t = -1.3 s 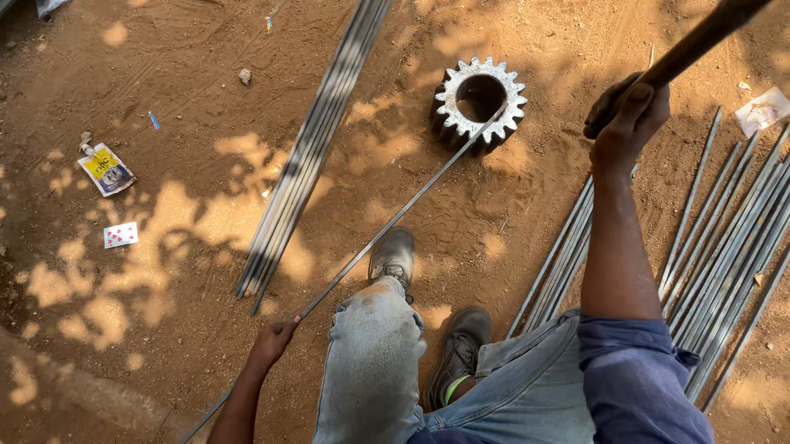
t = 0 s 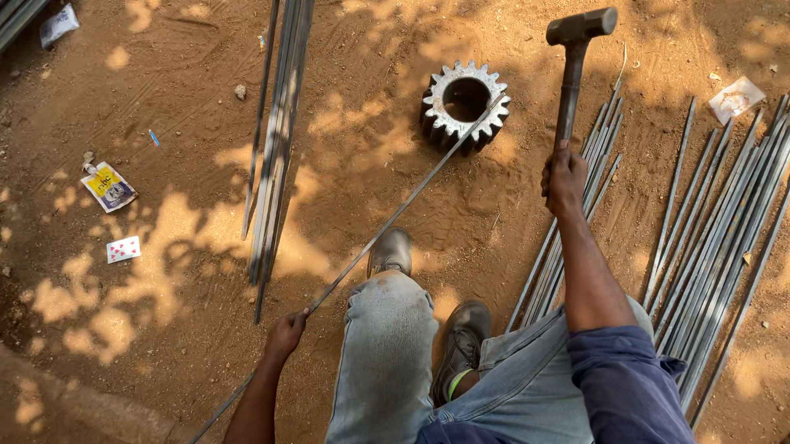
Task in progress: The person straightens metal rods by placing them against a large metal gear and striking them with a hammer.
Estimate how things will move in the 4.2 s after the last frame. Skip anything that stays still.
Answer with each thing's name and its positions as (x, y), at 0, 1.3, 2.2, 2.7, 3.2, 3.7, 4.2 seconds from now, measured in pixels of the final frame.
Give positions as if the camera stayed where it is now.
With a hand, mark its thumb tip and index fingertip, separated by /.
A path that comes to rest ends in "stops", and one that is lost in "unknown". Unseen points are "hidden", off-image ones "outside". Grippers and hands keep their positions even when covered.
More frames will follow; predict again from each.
long thin metal rod: (346, 271) (364, 258) (351, 228) (474, 234) (341, 235) (390, 227) (402, 230)
hammer: (570, 86) (524, 148) (515, 173) (494, 204) (506, 209) (543, 93) (534, 77)
left hand: (308, 307)/(304, 324) (339, 289)/(334, 294) (347, 241)/(342, 243) (507, 171)/(477, 165) (338, 241)/(334, 241) (351, 287)/(350, 286) (340, 333)/(339, 329)
right hand: (561, 143)/(548, 160) (529, 184)/(528, 197) (517, 209)/(513, 220) (498, 246)/(503, 255) (515, 236)/(506, 247) (527, 153)/(519, 148) (527, 139)/(526, 137)

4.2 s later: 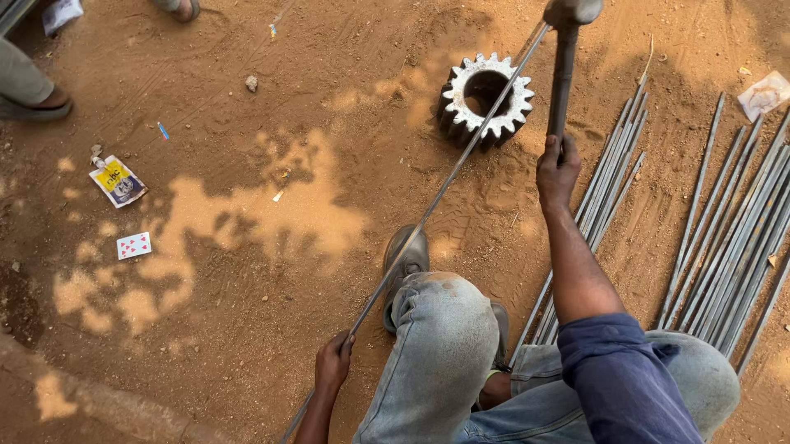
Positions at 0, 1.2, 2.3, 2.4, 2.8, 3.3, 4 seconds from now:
long thin metal rod: (416, 231) (551, 55) outside (754, 42) (547, 36) (533, 53) (522, 37)
hammer: (562, 76) (518, 214) (518, 215) (518, 206) (521, 213) (570, 97) (507, 197)
left hand: (352, 336)/(350, 331) (445, 215)/(454, 229) outside (635, 246)/(648, 279) (420, 246)/(424, 255) (436, 202)/(434, 215) (408, 261)/(407, 273)
right hand: (551, 140)/(549, 138) (522, 241)/(518, 248) (511, 251)/(513, 259) (513, 250)/(515, 258) (519, 237)/(513, 244) (547, 167)/(544, 162) (518, 227)/(516, 232)

